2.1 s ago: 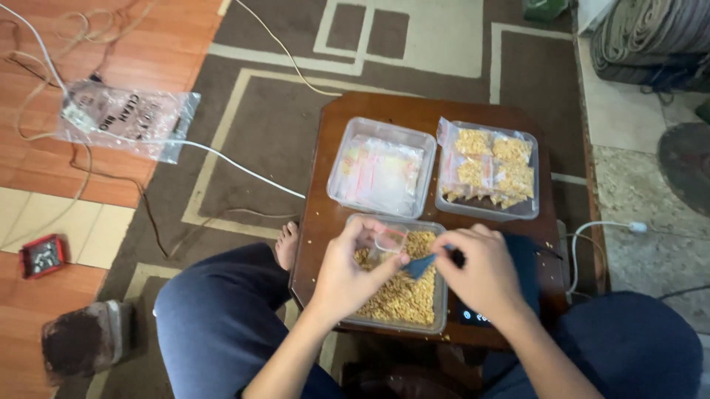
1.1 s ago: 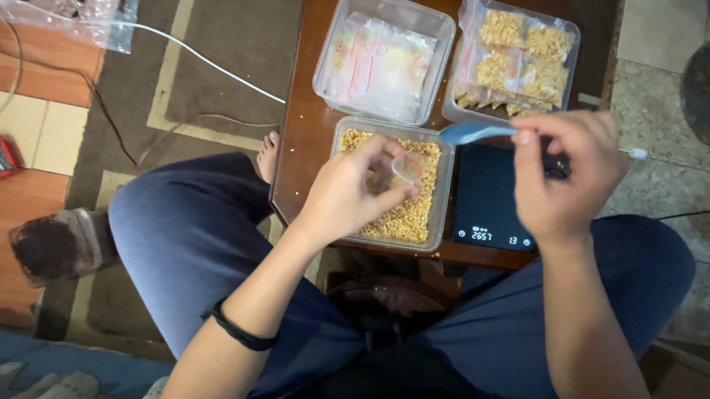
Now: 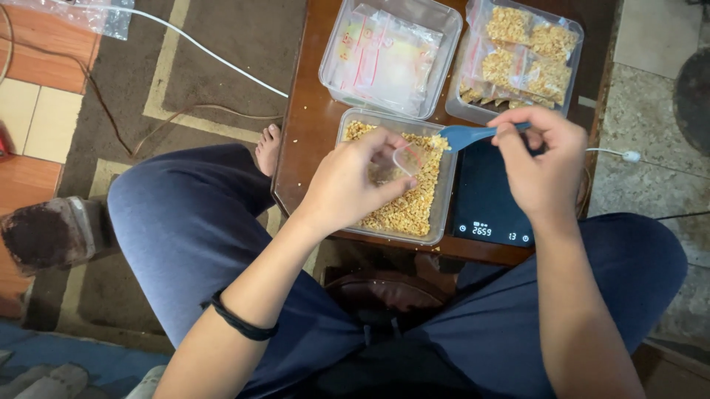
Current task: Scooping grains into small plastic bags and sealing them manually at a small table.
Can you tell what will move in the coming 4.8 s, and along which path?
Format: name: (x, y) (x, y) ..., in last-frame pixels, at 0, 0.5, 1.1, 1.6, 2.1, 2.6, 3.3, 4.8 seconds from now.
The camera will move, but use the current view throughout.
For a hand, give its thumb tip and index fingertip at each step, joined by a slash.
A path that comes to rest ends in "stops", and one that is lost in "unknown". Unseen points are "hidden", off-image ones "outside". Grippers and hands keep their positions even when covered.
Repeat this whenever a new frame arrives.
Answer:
blue plastic spoon: (484, 133) (445, 166) (468, 151) (450, 146) (410, 180) (451, 159) (441, 162) (462, 148)
left hand: (407, 186)/(404, 150) (411, 167)/(402, 147) (415, 172)/(398, 147) (417, 185)/(403, 154) (411, 176)/(401, 145) (409, 177)/(398, 146) (412, 171)/(402, 142) (406, 190)/(403, 159)
right hand: (499, 129)/(488, 127) (457, 154)/(450, 155) (488, 138)/(476, 143) (479, 140)/(471, 139) (425, 176)/(420, 175) (467, 152)/(463, 150) (459, 159)/(452, 155) (484, 143)/(475, 138)

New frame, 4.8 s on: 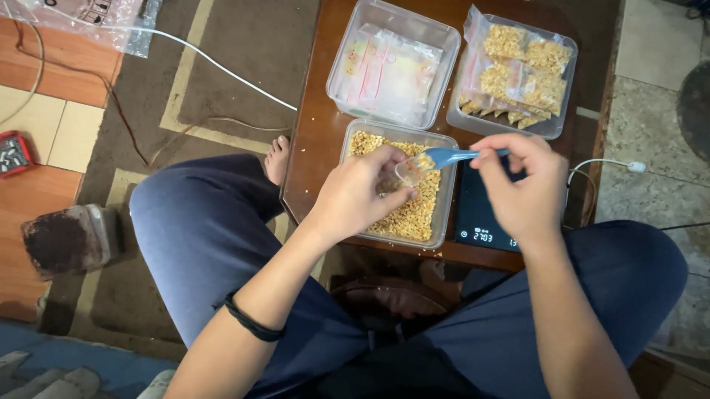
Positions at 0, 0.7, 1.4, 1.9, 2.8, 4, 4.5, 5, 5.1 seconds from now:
blue plastic spoon: (460, 155) (436, 156) (394, 190) (417, 170) (407, 190) (438, 167) (425, 179) (474, 150) (464, 149)
small clear zip bag: (405, 174) (381, 151) (362, 141) (368, 142) (371, 148) (387, 152) (383, 152) (394, 172) (398, 172)
left hand: (408, 195)/(405, 166) (402, 167)/(389, 144) (384, 141)/(367, 132) (389, 144)/(373, 128) (391, 152)/(380, 137) (407, 167)/(400, 138) (403, 171)/(390, 138) (409, 186)/(405, 149) (413, 189)/(409, 152)
right hand: (482, 150)/(473, 145) (457, 159)/(447, 153) (413, 191)/(404, 188) (433, 176)/(427, 169) (421, 182)/(414, 187) (459, 161)/(449, 162) (439, 174)/(434, 172) (506, 145)/(487, 144) (497, 144)/(482, 142)

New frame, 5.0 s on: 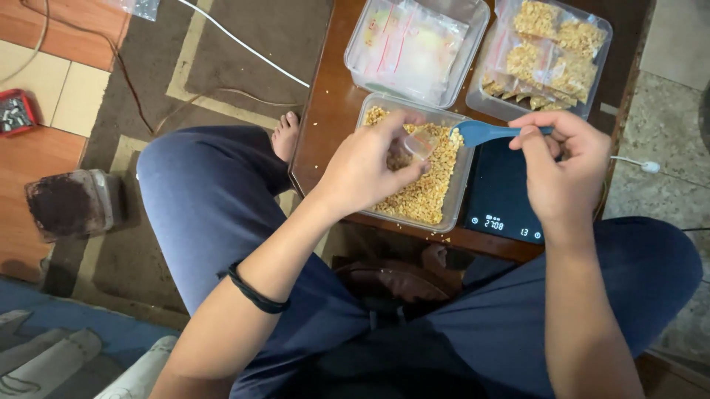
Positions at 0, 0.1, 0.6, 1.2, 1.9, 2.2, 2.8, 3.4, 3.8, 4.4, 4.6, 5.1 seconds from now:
blue plastic spoon: (496, 132) (486, 130) (465, 143) (446, 158) (479, 129) (460, 145) (450, 161) (475, 129) (448, 162) (475, 150) (495, 138) (487, 127)
small clear zip bag: (410, 150) (415, 151) (408, 134) (407, 125) (418, 154) (412, 136) (408, 127) (424, 153) (404, 130) (410, 139) (420, 148) (422, 155)
left hand: (425, 165)/(424, 126) (429, 169)/(428, 130) (425, 145)/(425, 129) (425, 143)/(417, 104) (434, 172)/(438, 126) (430, 151)/(427, 109) (427, 141)/(419, 101) (440, 173)/(438, 135) (426, 148)/(419, 116) (431, 163)/(431, 113) (435, 173)/(440, 120) (430, 176)/(440, 126)
right hand: (530, 128)/(511, 126) (521, 127)/(506, 123) (492, 134)/(481, 135) (463, 146)/(454, 149) (521, 123)/(505, 125) (482, 135)/(470, 136) (469, 148)/(458, 150) (516, 122)/(497, 126) (466, 151)/(456, 152) (497, 140)/(486, 140) (518, 133)/(504, 131) (524, 122)/(510, 122)

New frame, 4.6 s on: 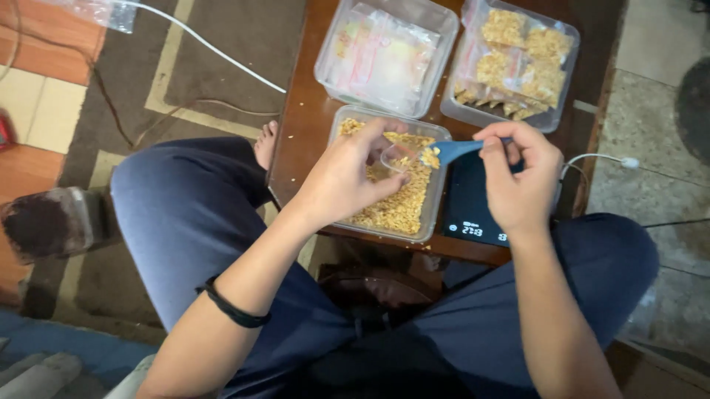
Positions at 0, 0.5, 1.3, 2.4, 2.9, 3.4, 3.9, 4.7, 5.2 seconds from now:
blue plastic spoon: (466, 146) (455, 137) (417, 170) (446, 146) (390, 170) (458, 148) (438, 142) (414, 167) (470, 141)
small clear zip bag: (392, 160) (394, 166) (377, 143) (383, 142) (371, 128) (376, 139) (394, 164) (383, 139) (398, 168)
left hand: (407, 184)/(410, 131) (402, 187)/(410, 136) (396, 154)/(391, 112) (402, 159)/(396, 113) (390, 142)/(375, 98) (397, 150)/(385, 102) (403, 181)/(404, 128) (398, 150)/(390, 117) (413, 180)/(411, 136)
right hand: (489, 140)/(474, 139) (490, 132)/(476, 132) (430, 162)/(425, 163) (470, 138)/(461, 141) (404, 168)/(400, 170) (482, 145)/(468, 143) (472, 137)/(455, 140) (429, 154)/(425, 157) (500, 130)/(481, 135)

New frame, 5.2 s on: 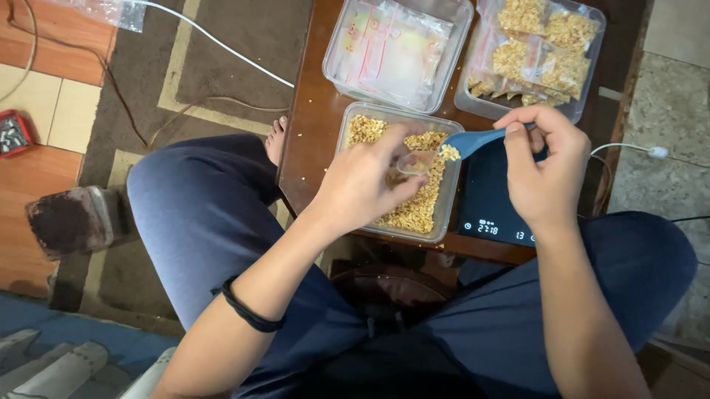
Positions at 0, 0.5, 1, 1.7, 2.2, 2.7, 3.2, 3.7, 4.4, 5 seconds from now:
blue plastic spoon: (485, 136) (480, 132) (423, 179) (448, 142) (445, 139) (422, 153) (455, 141) (459, 137) (441, 139) (418, 150)
small clear zip bag: (409, 166) (396, 160) (392, 141) (407, 165) (394, 139) (393, 137) (393, 132) (413, 157) (398, 144) (417, 172)
left hand: (424, 178)/(422, 133) (420, 170)/(413, 128) (406, 159)/(400, 111) (419, 181)/(419, 130) (413, 149)/(403, 121) (412, 147)/(396, 108) (409, 142)/(394, 94) (431, 176)/(421, 107) (411, 155)/(403, 92) (408, 190)/(421, 125)
right hand: (518, 125)/(496, 131) (519, 123)/(501, 123) (433, 164)/(430, 168) (481, 132)/(467, 133) (466, 134)/(461, 135) (430, 151)/(428, 148) (474, 134)/(465, 133) (491, 129)/(481, 131) (457, 138)/(455, 125) (408, 181)/(412, 150)

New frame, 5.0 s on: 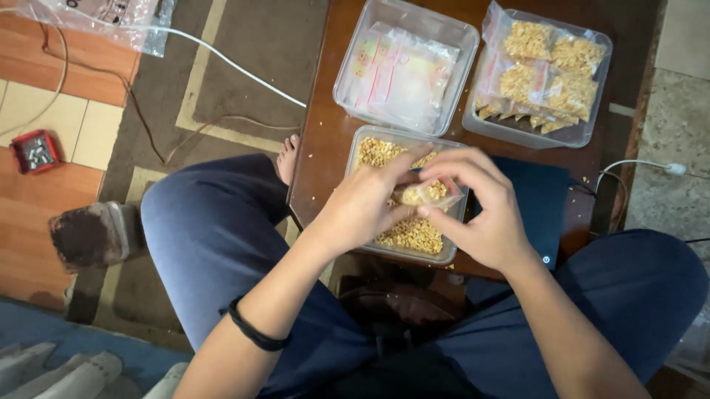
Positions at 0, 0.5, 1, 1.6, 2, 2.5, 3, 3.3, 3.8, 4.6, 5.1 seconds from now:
small clear zip bag: (426, 195) (405, 189) (399, 182) (401, 185) (402, 180) (401, 181) (408, 202) stops
left hand: (418, 213)/(430, 149) (409, 207)/(408, 179) (407, 198)/(407, 175) (410, 201)/(407, 179) (414, 194)/(408, 175) (413, 195)/(408, 176) (398, 220)/(410, 190) (397, 222)/(406, 187) (401, 217)/(407, 186) (403, 219)/(406, 193) (403, 219)/(407, 192)
right hand: (417, 204)/(421, 174) (423, 203)/(421, 187) (429, 198)/(425, 191) (429, 195)/(423, 179) (431, 187)/(425, 176) (435, 185)/(430, 184) (425, 194)/(418, 193) (431, 188)/(423, 177) (431, 185)/(421, 183) (430, 190)/(427, 191) (431, 189)/(428, 192)

